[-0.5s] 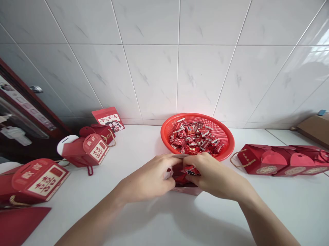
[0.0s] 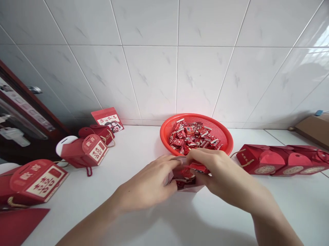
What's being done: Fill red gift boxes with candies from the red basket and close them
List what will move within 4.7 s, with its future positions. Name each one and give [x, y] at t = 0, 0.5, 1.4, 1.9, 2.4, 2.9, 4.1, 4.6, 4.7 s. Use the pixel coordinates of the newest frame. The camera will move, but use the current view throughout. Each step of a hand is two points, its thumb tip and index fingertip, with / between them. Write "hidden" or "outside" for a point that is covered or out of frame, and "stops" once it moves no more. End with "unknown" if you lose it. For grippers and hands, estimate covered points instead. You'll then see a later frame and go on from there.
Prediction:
red gift box with gold characters: [187, 180] [186, 180] [188, 182] [186, 185] [186, 183] [183, 178] stops
handful of red candy packets: [188, 173] [187, 175] [189, 177] [183, 179] [183, 178] hidden hidden hidden hidden
left hand: [178, 180]/[192, 176] [177, 181]/[194, 169] [178, 187]/[195, 167] [178, 188]/[189, 179] [179, 186]/[192, 172] [183, 183]/[197, 164] [167, 163]/[166, 157] [170, 164]/[176, 159] [172, 164]/[178, 160]
right hand: [201, 169]/[192, 173] [197, 170]/[180, 172] [198, 169]/[195, 175] [201, 175]/[201, 188] [199, 174]/[197, 184] [184, 180]/[189, 192] [198, 164]/[203, 167] [199, 160]/[202, 167] [200, 159]/[203, 165]

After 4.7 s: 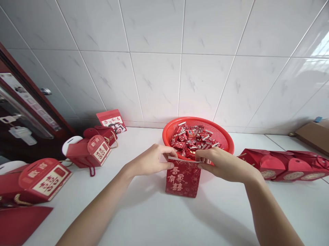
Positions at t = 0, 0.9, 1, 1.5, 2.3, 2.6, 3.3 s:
red gift box with gold characters: [183, 178] [187, 183] [187, 183] [187, 182] [188, 184] [190, 183] [189, 179]
left hand: [175, 166]/[180, 162] [182, 167]/[188, 161] [181, 165]/[188, 160] [180, 163]/[190, 162] [180, 164]/[189, 165] [182, 162]/[188, 165] [185, 169]/[187, 160]
right hand: [202, 162]/[205, 168] [201, 167]/[205, 169] [199, 168]/[202, 167] [199, 162]/[202, 167] [199, 169]/[206, 172] [202, 164]/[209, 171] [204, 177]/[199, 165]

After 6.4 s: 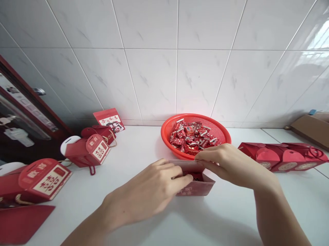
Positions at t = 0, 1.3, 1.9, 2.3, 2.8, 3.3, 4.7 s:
red gift box with gold characters: [194, 182] [185, 181] [187, 178] [216, 165] [237, 156] [240, 153] [279, 164]
left hand: [179, 185]/[193, 184] [176, 161]/[180, 164] [178, 162]/[184, 154] [179, 152]/[179, 151] [178, 151]/[178, 153] [177, 151]/[178, 152] [91, 136]/[92, 135]
right hand: [200, 160]/[211, 174] [194, 159]/[204, 168] [200, 164]/[207, 169] unknown

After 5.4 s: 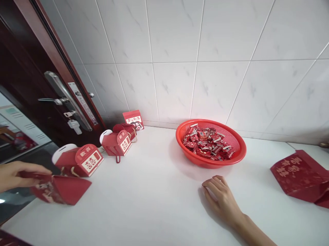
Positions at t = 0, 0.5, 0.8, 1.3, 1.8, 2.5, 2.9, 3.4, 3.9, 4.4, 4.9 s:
red gift box with couple illustration: [133, 171] [160, 168] [201, 170] [191, 175] [190, 182] [195, 191] [198, 179] [191, 183] [195, 186] [194, 178] [194, 178]
right hand: [207, 186]/[203, 191] [209, 178]/[207, 173] [209, 159]/[213, 145] [203, 163]/[205, 160] [202, 176]/[205, 162] [205, 204]/[209, 195] [202, 187]/[199, 182] [202, 182]/[209, 190] [221, 158]/[215, 160] [217, 142]/[214, 143] [217, 150]/[215, 146]

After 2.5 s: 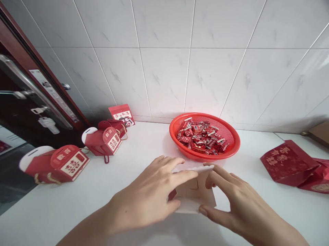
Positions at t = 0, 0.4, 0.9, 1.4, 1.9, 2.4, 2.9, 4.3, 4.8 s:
red gift box with couple illustration: [191, 190] [194, 177] [187, 182] [191, 185] [190, 177] stops
red wrapped candies with round emblem: hidden hidden hidden hidden hidden hidden hidden [209, 124] [221, 124]
left hand: [174, 194]/[199, 177] [183, 167]/[197, 171] [171, 165]/[192, 163] [186, 168]/[201, 175] [189, 144]/[198, 145] [185, 146]/[195, 141] [191, 149]/[193, 142] [210, 119]/[206, 123] [198, 127]/[194, 126]
right hand: [202, 202]/[206, 193] [198, 185]/[195, 179] [198, 180]/[206, 188] [218, 154]/[211, 155] [212, 136]/[209, 137] [211, 144]/[209, 140] [210, 143]/[208, 137] [209, 125]/[206, 126] [217, 122]/[219, 125]

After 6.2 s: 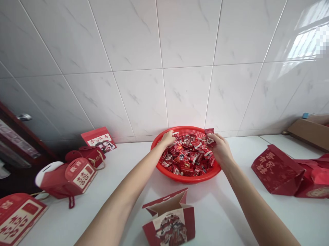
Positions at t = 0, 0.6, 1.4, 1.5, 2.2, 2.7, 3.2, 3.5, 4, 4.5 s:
red wrapped candies with round emblem: [210, 137] [208, 138] [207, 138] [211, 137] [205, 137] [205, 136] [206, 139] [207, 138] [202, 138] [203, 139]
red and white wrapped candy: [175, 134] [177, 132] [179, 131] [180, 131] [192, 133] [194, 135] [196, 138] [197, 134] [193, 130] [198, 135]
left hand: [178, 137]/[175, 134] [176, 134]/[176, 134] [180, 130]/[182, 128] [181, 129]/[183, 128] [194, 133]/[193, 132] [195, 129]/[192, 135] [197, 136]/[195, 139] [192, 139]/[190, 129] [188, 135]/[187, 129] [196, 144]/[195, 134]
right hand: [207, 134]/[209, 137] [205, 135]/[208, 137] [204, 136]/[207, 137] [205, 135]/[208, 137] [201, 136]/[204, 136] [197, 141]/[204, 132] [202, 132]/[204, 136] [203, 136]/[206, 135] [198, 137]/[201, 135] [196, 139]/[199, 137]

